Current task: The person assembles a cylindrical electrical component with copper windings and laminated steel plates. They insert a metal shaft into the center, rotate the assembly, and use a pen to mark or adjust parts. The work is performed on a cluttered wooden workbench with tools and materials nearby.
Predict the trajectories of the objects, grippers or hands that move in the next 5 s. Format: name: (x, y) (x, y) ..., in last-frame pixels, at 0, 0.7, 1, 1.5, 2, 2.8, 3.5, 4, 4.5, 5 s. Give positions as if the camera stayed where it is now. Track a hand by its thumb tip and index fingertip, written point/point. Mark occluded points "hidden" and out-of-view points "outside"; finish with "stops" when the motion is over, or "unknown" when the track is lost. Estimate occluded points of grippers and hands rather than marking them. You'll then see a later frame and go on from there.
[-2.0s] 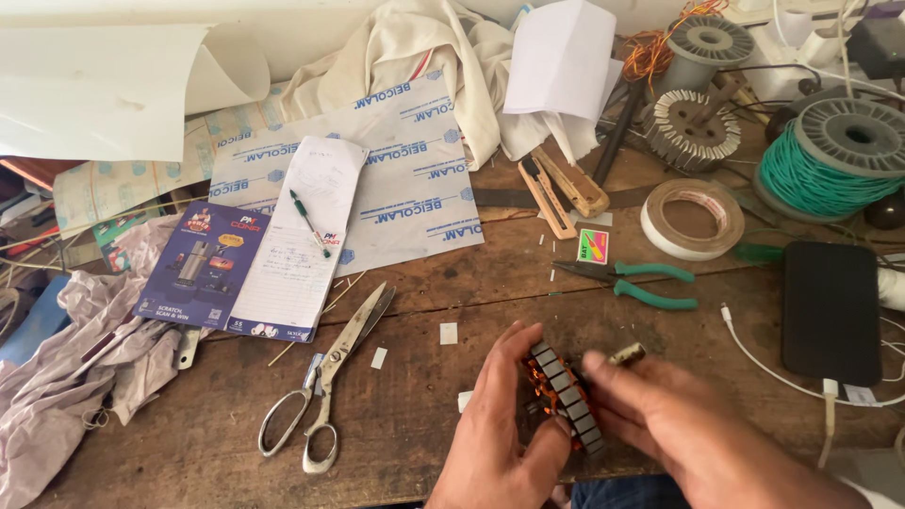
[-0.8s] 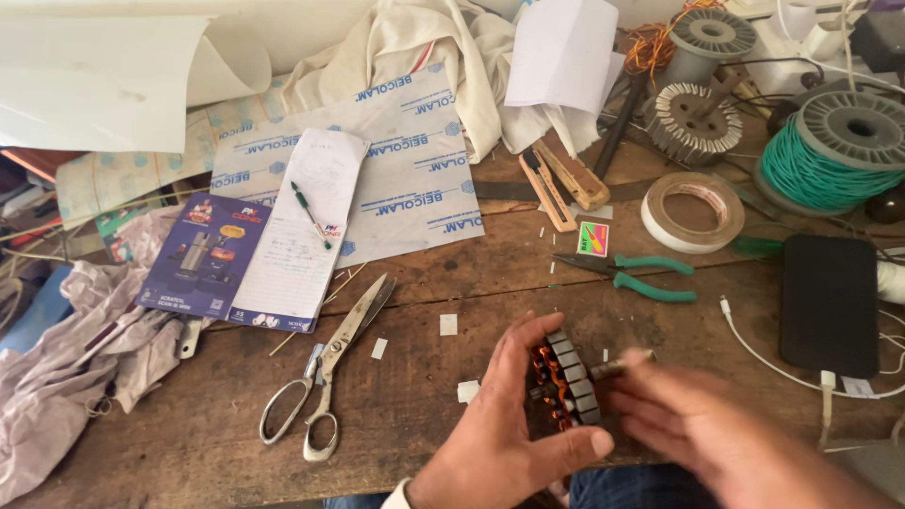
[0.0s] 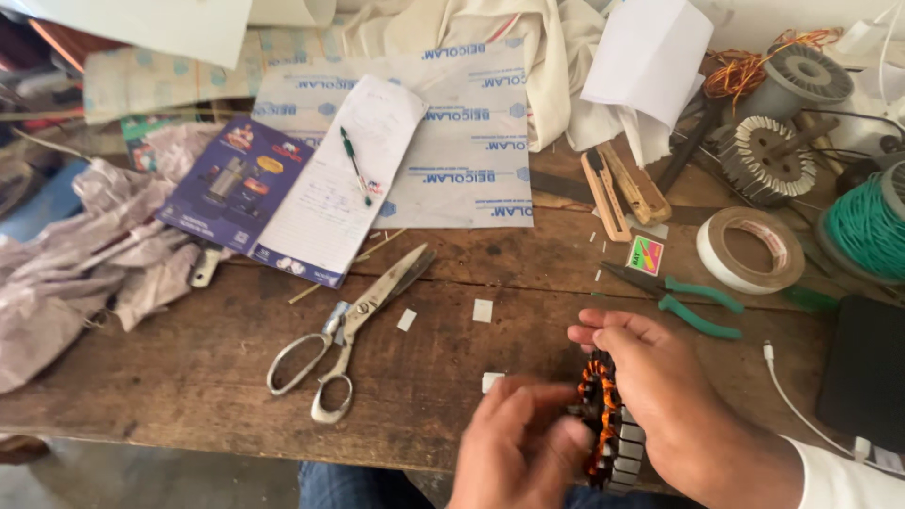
copper-wound stator with shaft: (611, 420) (605, 429) (605, 422) (608, 376) (607, 373) (624, 410) (612, 412) (603, 397) (593, 403) (608, 400)
green pen: (355, 165) (355, 165) (355, 165) (355, 165) (355, 165) (355, 165) (355, 165) (355, 165) (416, 211) (526, 293)
left hand: (590, 440)/(567, 392) (599, 438)/(584, 439) (602, 436)/(579, 420) (640, 429)/(576, 335) (569, 398)/(558, 376) (605, 430)/(597, 422) (603, 429)/(591, 431) (544, 369)/(551, 375) (372, 162)/(372, 151) (554, 331)/(569, 313)
right hand: (599, 331)/(585, 322) (603, 345)/(582, 334) (604, 340)/(585, 330) (749, 289)/(728, 295) (638, 327)/(621, 331) (618, 326)/(601, 318) (604, 328)/(585, 324) (594, 307)/(575, 314) (596, 304)/(575, 312) (601, 297)/(577, 308)

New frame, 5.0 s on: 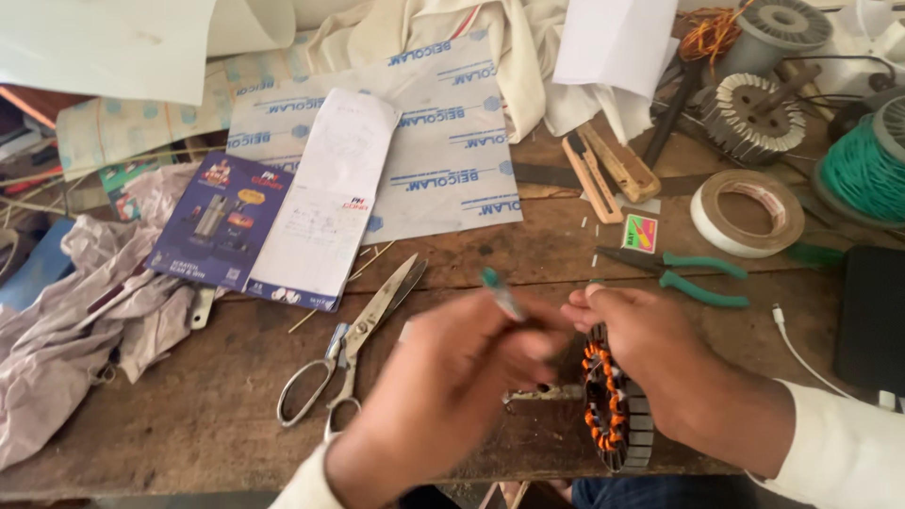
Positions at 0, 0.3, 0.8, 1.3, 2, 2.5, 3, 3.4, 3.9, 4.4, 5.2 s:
copper-wound stator with shaft: (615, 400) (624, 424) (629, 424) (636, 434) (632, 425) (633, 420) (641, 418) (637, 412) (635, 412) (632, 385) (630, 386)
green pen: (509, 305) (593, 342) (600, 337) (644, 357) (610, 339) (622, 306) (636, 286) (626, 278) (622, 279) (557, 352) (632, 454)
left hand: (539, 349)/(553, 326) (613, 392)/(587, 362) (620, 386)/(586, 349) (638, 405)/(622, 355) (616, 394)/(589, 315) (636, 364)/(604, 317) (645, 349)/(609, 304) (644, 325)/(613, 286) (640, 331)/(606, 291) (595, 382)/(577, 349) (648, 448)/(624, 479)
right hand: (594, 293)/(572, 306) (594, 289)/(573, 304) (600, 286)/(581, 303) (600, 282)/(580, 298) (591, 278)/(573, 294) (589, 299)/(583, 307) (606, 294)/(592, 304) (609, 295)/(598, 314) (602, 302)/(591, 321) (606, 275)/(593, 291) (618, 277)/(603, 288)

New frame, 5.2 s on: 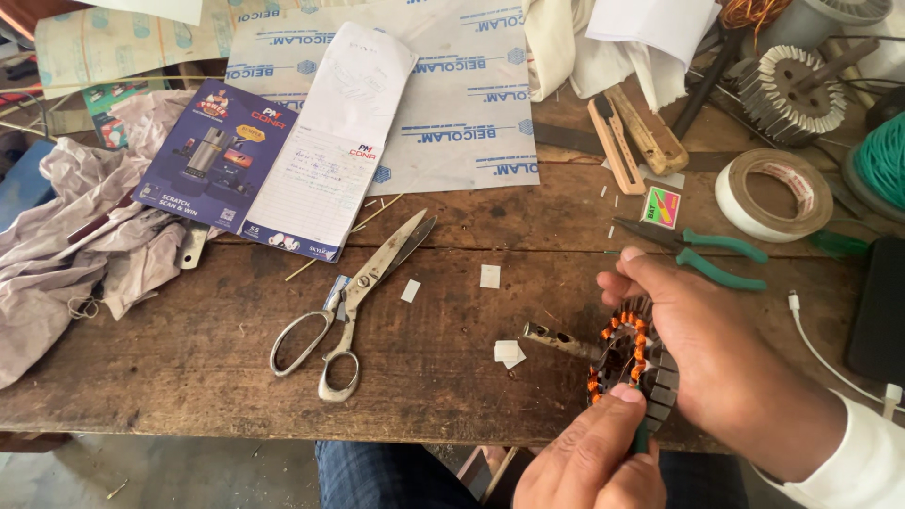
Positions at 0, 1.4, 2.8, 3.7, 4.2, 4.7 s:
green pen: (641, 436) (432, 310) stops
small white insulation paper piece: (506, 351) (512, 356) (613, 378) hidden hidden hidden
left hand: (655, 430)/(629, 459) (526, 417)/(516, 363) (608, 387)/(606, 366) (616, 405)/(621, 392) (615, 400)/(623, 382) (615, 405)/(618, 399)
right hand: (637, 255)/(618, 266) (611, 264)/(591, 267) (614, 276)/(595, 276) stops

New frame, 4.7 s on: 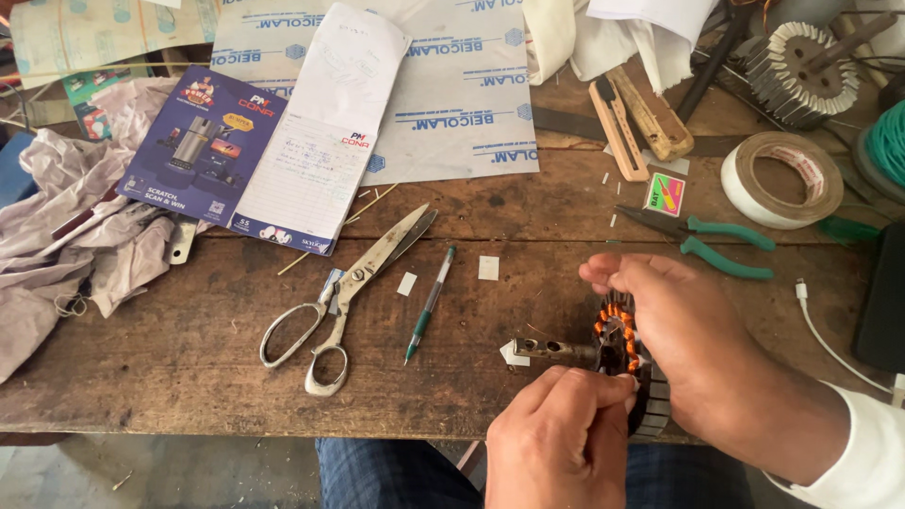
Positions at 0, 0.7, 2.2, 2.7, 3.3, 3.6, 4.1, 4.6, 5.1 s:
copper-wound stator with shaft: (632, 365) (630, 363) (625, 341) (642, 337) (647, 339) (651, 339) (639, 330) (645, 339) (642, 342)
green pen: (430, 303) (430, 303) (430, 303) (430, 303) (430, 303) (430, 303) (447, 258) (547, 366) (587, 386)
small white insulation paper piece: hidden hidden (628, 324) (639, 316) (654, 317) (649, 317) (665, 308) (672, 320) (668, 324)
left hand: (617, 400)/(620, 395) (615, 393)/(627, 380) (645, 399)/(611, 328) (632, 374)/(620, 332) (655, 365)/(656, 319) (649, 363)/(652, 312) (429, 291)/(428, 239) (579, 361)/(561, 350) (627, 378)/(616, 363)
right hand: (616, 272)/(595, 271) (619, 272)/(595, 272) (640, 268)/(619, 254) (668, 260)/(649, 263) (635, 244)/(617, 276) (636, 245)/(620, 270) (648, 241)/(629, 263) (654, 245)/(635, 269) (654, 247)/(637, 272)

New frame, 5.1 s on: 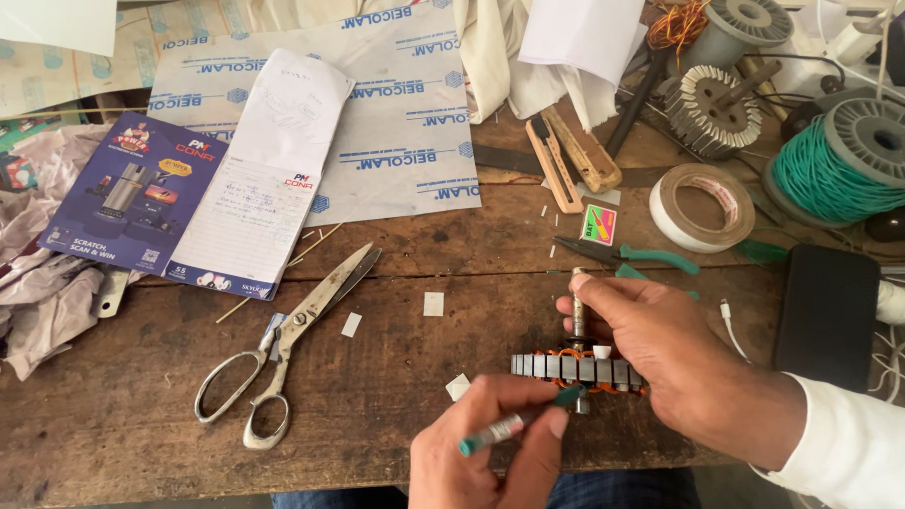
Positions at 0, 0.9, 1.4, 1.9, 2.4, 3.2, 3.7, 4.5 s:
copper-wound stator with shaft: (578, 370) (576, 372) (574, 361) (566, 363) (574, 349) (569, 371) (549, 397) (560, 405)
green pen: (520, 421) (506, 391) (529, 467) (385, 368) (396, 353) stops
small white insulation paper piece: (601, 352) (597, 354) (594, 341) (578, 342) (552, 351) hidden hidden hidden
left hand: (555, 412)/(546, 397) (515, 372)/(527, 380) (551, 451)/(545, 438) (395, 354)/(366, 383) (568, 406)/(549, 363) (571, 400)/(561, 382) (565, 425)/(541, 411) (585, 422)/(559, 384)
right hand: (583, 279)/(571, 303) (579, 279)/(568, 300) (583, 273)/(568, 298) (567, 277)/(555, 297) (607, 251)/(578, 271) (562, 316)/(553, 335) (540, 330)/(541, 343) (544, 331)/(545, 347)

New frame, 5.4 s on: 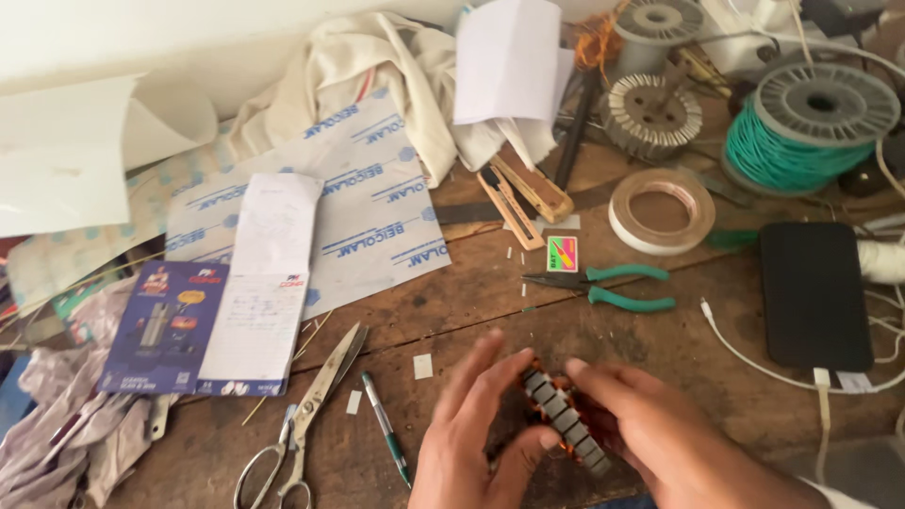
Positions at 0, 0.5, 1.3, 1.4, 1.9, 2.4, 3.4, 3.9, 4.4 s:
copper-wound stator with shaft: (563, 417) (575, 406) (571, 408) (571, 410) (570, 409) (570, 404) (573, 407) (556, 426) (558, 441)
left hand: (552, 433)/(521, 352) (554, 436)/(538, 341) (561, 430)/(538, 343) (559, 434)/(538, 344) (553, 427)/(541, 344) (526, 384)/(531, 350) (569, 438)/(547, 375) (555, 442)/(530, 402) (554, 447)/(532, 427)
right hand: (579, 361)/(567, 380) (607, 375)/(582, 369) (606, 382)/(593, 385) (606, 383)/(594, 386) (604, 380)/(596, 389) (600, 363)/(596, 374) (595, 301)/(581, 314) (560, 305)/(547, 323) (565, 312)/(549, 335)

